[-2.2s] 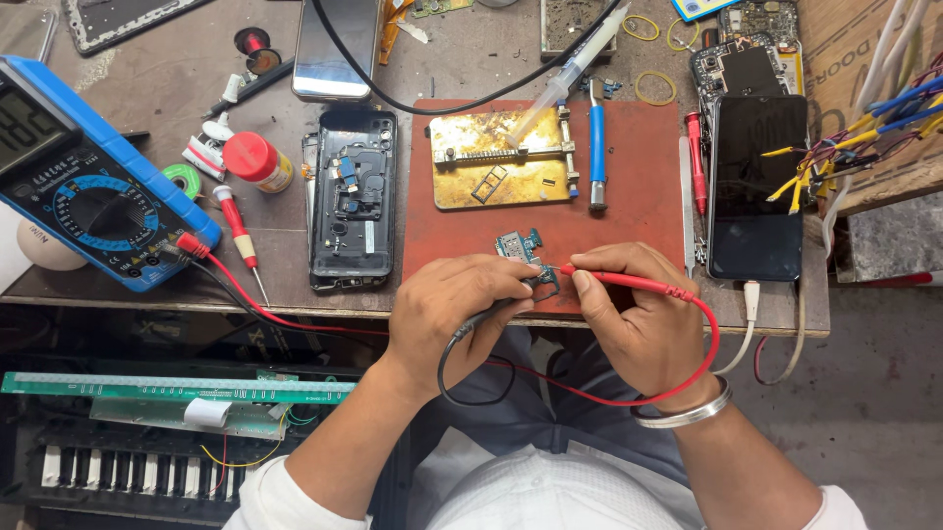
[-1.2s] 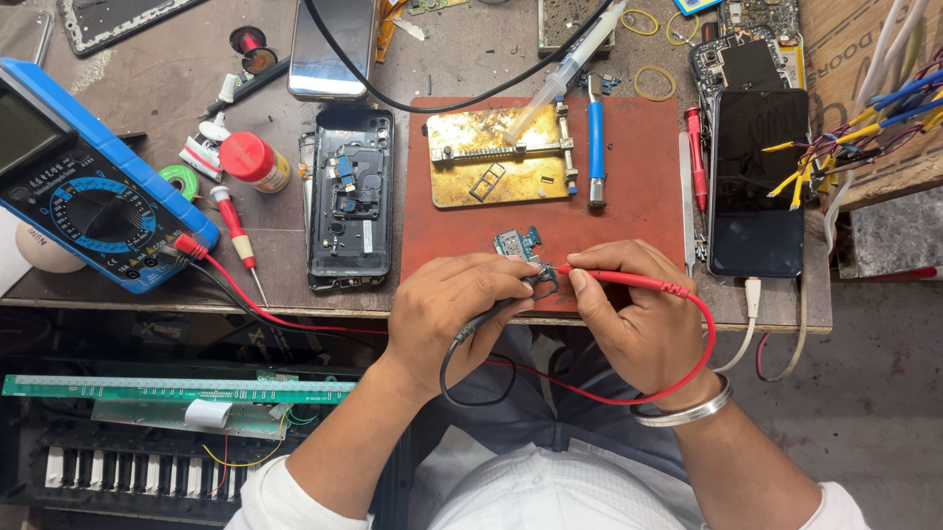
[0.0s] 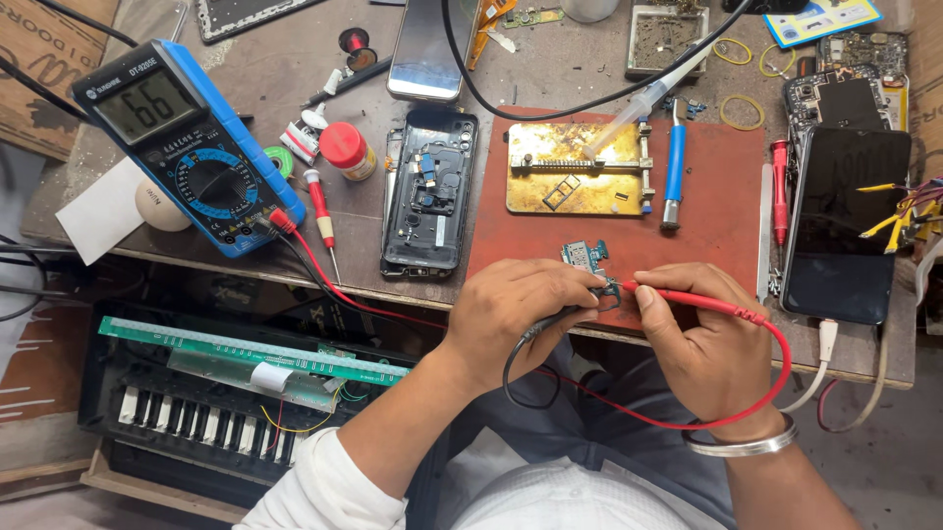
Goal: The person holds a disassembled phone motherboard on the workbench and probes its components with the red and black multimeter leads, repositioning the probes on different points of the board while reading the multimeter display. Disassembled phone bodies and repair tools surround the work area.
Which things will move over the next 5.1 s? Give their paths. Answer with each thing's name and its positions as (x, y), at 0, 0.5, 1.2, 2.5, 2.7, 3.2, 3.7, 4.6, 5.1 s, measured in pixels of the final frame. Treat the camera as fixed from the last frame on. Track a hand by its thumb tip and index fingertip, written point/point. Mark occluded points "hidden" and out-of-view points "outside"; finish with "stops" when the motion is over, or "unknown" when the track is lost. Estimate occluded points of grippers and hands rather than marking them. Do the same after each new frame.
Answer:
red multimeter probe: (691, 299) (689, 298) (688, 299) (698, 320) (701, 328) (692, 332) (690, 330) (689, 320) (688, 320)
black multimeter probe: (554, 318) (552, 318) (551, 318) (540, 321) (537, 324) (538, 330) (538, 331) (543, 322) (544, 322)
right hand: (646, 288)/(646, 278) (643, 290)/(646, 279) (642, 289)/(643, 279) (647, 303)/(652, 293) (647, 310)/(648, 302) (642, 314)/(642, 304) (639, 313)/(639, 305) (638, 303)/(642, 294) (637, 304)/(642, 294)

